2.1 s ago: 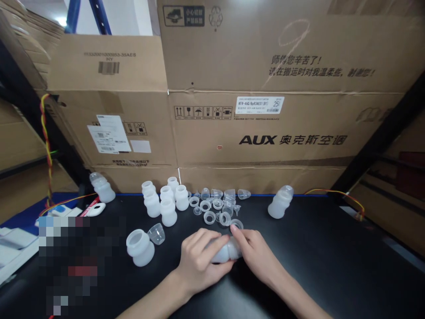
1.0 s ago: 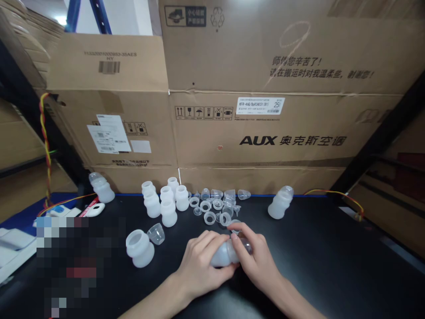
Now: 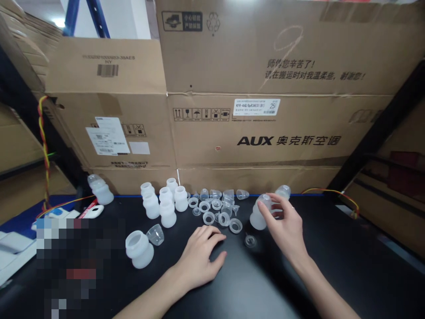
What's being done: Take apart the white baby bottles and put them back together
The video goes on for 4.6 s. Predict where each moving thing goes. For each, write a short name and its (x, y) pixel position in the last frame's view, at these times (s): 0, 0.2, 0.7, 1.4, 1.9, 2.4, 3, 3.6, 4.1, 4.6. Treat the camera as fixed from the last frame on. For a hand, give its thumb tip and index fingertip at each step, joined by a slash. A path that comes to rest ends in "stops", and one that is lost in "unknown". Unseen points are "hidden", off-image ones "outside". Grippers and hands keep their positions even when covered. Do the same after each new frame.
white baby bottle with clear cap: (261, 212) (261, 211) (267, 203) stops
white baby bottle body: (168, 212) (168, 212) (168, 212) (168, 212) (172, 211) (179, 218) (180, 217) (184, 224) stops
translucent screw ring: (236, 226) (236, 226) (236, 226) (236, 226) (236, 226) (234, 229) (234, 234) (222, 242) stops
clear silicone nipple: (250, 240) (250, 240) (250, 240) (250, 240) hidden hidden hidden hidden (233, 220) (234, 225)
left hand: (222, 253)/(227, 241) (223, 254)/(227, 244) (222, 254)/(227, 246) (208, 228)/(211, 227) (178, 216)/(191, 205) (190, 226)/(204, 223) (204, 230)/(216, 223) (225, 251)/(222, 234) (219, 248)/(222, 230) (220, 248)/(224, 231)
right hand: (261, 203)/(266, 198) (261, 203)/(267, 194) (256, 211)/(254, 208) (246, 217)/(244, 215) (243, 225)/(235, 214) (238, 224)/(234, 220) (237, 228)/(234, 231) (228, 234)/(223, 236) (237, 230)/(229, 214) (235, 229)/(228, 219)

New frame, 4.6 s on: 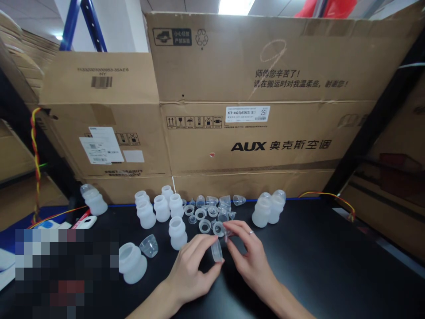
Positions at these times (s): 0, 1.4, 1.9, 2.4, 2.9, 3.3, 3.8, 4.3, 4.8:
white baby bottle body: (178, 234) (178, 234) (178, 234) (178, 234) (178, 234) (179, 237) (203, 248) (209, 254) (210, 258)
translucent screw ring: (216, 250) (216, 249) (215, 250) (217, 254) (220, 266) (221, 240) (227, 237) (225, 238) (218, 250)
clear silicone nipple: (228, 234) (222, 245) (208, 251) (210, 255) (213, 265) (212, 244) (225, 236) (226, 233) (222, 245)
left hand: (216, 258)/(219, 240) (216, 258)/(217, 237) (215, 257)/(216, 239) (219, 262)/(220, 242) (223, 271)/(225, 250) (197, 236)/(183, 218) (217, 252)/(211, 241) (222, 269)/(217, 257) (225, 272)/(223, 254)
right hand: (230, 238)/(223, 227) (225, 252)/(217, 233) (222, 257)/(215, 236) (224, 262)/(217, 229) (224, 276)/(216, 227) (221, 248)/(218, 233) (228, 238)/(238, 236) (229, 244)/(223, 230) (218, 266)/(218, 239)

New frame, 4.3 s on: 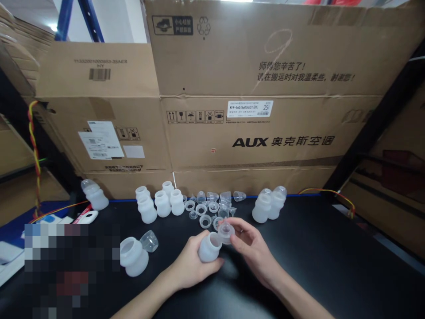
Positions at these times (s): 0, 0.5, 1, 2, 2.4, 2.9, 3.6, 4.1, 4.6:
white baby bottle body: (210, 248) (210, 252) (211, 255) (213, 255) (210, 252) (208, 256) (210, 246) (206, 237) (205, 237)
translucent screw ring: (226, 233) (218, 245) (219, 248) (224, 251) (220, 247) (219, 254) (219, 244) (212, 231) (212, 230)
clear silicone nipple: (227, 229) (224, 240) (225, 242) (231, 247) (228, 244) (228, 255) (221, 237) (217, 227) (216, 226)
clear dome cap: (223, 213) (223, 213) (223, 213) (223, 213) (223, 213) (223, 213) (223, 213) (224, 212) (232, 214)
left hand: (222, 263)/(217, 252) (225, 266)/(224, 249) (225, 271)/(225, 251) (220, 268)/(213, 259) (217, 264)/(211, 256) (211, 268)/(207, 257) (205, 248)/(206, 243) (210, 240)/(207, 225) (209, 241)/(208, 226)
right hand: (230, 239)/(224, 225) (219, 260)/(219, 234) (221, 263)/(215, 237) (221, 274)/(220, 238) (226, 259)/(217, 237) (217, 269)/(229, 262) (221, 239)/(221, 249) (226, 223)/(219, 211) (237, 219)/(234, 206)

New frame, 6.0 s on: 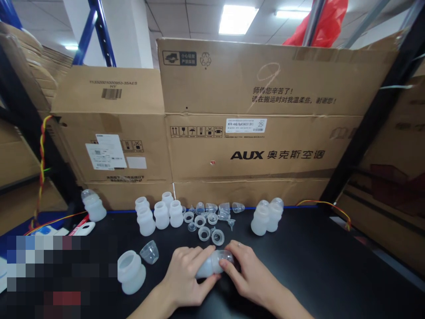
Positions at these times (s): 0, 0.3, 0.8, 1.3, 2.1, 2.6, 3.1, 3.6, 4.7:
white baby bottle body: (207, 266) (212, 269) (212, 262) (245, 236) (257, 230) stops
translucent screw ring: (217, 261) (222, 267) (221, 254) (250, 225) (260, 219) stops
translucent screw ring: (218, 237) (218, 237) (218, 237) (218, 237) (214, 242) (209, 252) (204, 244) (206, 239) (215, 251)
clear silicone nipple: (231, 223) (231, 223) (231, 223) (231, 223) (231, 223) (231, 228) (231, 232) (218, 240) (213, 251)
clear dome cap: (226, 260) (226, 265) (230, 249) (253, 220) (261, 214) stops
left hand: (215, 276)/(216, 251) (217, 279)/(218, 255) (220, 269)/(220, 249) (211, 258)/(218, 239) (208, 256)/(216, 248) (212, 259)/(208, 260) (206, 251)/(210, 236) (214, 252)/(209, 253) (217, 263)/(218, 240)
right hand: (222, 260)/(226, 265) (221, 248)/(233, 277) (221, 247)/(224, 253) (249, 222)/(256, 209) (259, 220)/(266, 208) (228, 241)/(224, 222) (236, 238)/(227, 224) (224, 239)/(221, 241) (220, 247)/(214, 257)

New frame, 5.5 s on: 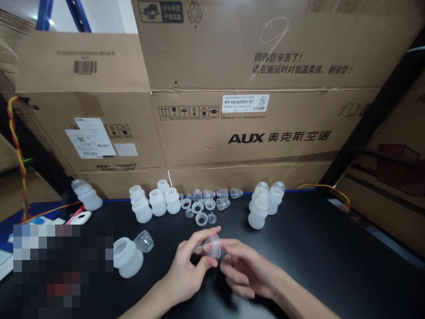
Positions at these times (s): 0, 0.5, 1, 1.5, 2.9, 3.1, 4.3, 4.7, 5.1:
white baby bottle body: (173, 200) (173, 200) (171, 197) (182, 218) (203, 245) (201, 250) hidden hidden hidden
translucent screw ring: (214, 246) (218, 255) (218, 226) (224, 226) (221, 235) (221, 243) hidden hidden (217, 238)
clear silicone nipple: (203, 248) (204, 254) (210, 227) (223, 220) (230, 232) (230, 240) hidden hidden (227, 238)
left hand: (213, 256)/(215, 235) (220, 263)/(222, 241) (187, 214)/(183, 196) (187, 220)/(186, 216) (210, 248)/(215, 239) (210, 254)/(215, 250) unknown
right hand: (223, 245)/(210, 261) (222, 264)/(212, 274) (218, 229)/(217, 229) (220, 225)/(225, 221) (222, 250)/(217, 227) (224, 259)/(218, 233) unknown

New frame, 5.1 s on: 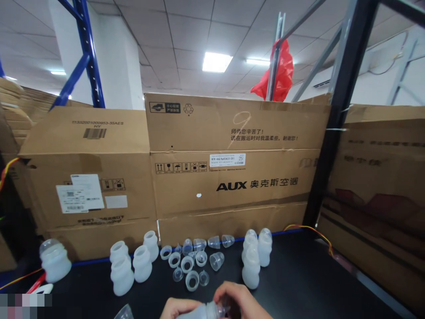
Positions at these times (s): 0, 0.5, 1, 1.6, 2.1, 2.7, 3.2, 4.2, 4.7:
white baby bottle body: hidden outside outside (186, 298) (187, 299) (188, 314) outside (273, 275) (270, 267)
translucent screw ring: (212, 311) (209, 306) outside (196, 274) (199, 280) (206, 304) (208, 316) (288, 268) (275, 254)
translucent screw ring: (192, 281) (192, 281) (192, 281) (192, 281) (192, 281) (192, 281) (192, 281) (195, 284) (197, 295)
clear silicone nipple: (223, 309) (218, 301) outside (201, 265) (205, 272) hidden hidden hidden hidden
clear dome cap: (216, 261) (216, 261) (216, 261) (216, 257) (215, 273) (213, 297) (218, 311) (298, 264) (277, 249)
right hand: outside/(216, 309) outside/(218, 310) outside (221, 277)/(215, 260) (221, 283)/(216, 269) (219, 305)/(210, 291) outside/(210, 302) (289, 265)/(297, 251) (271, 251)/(276, 242)

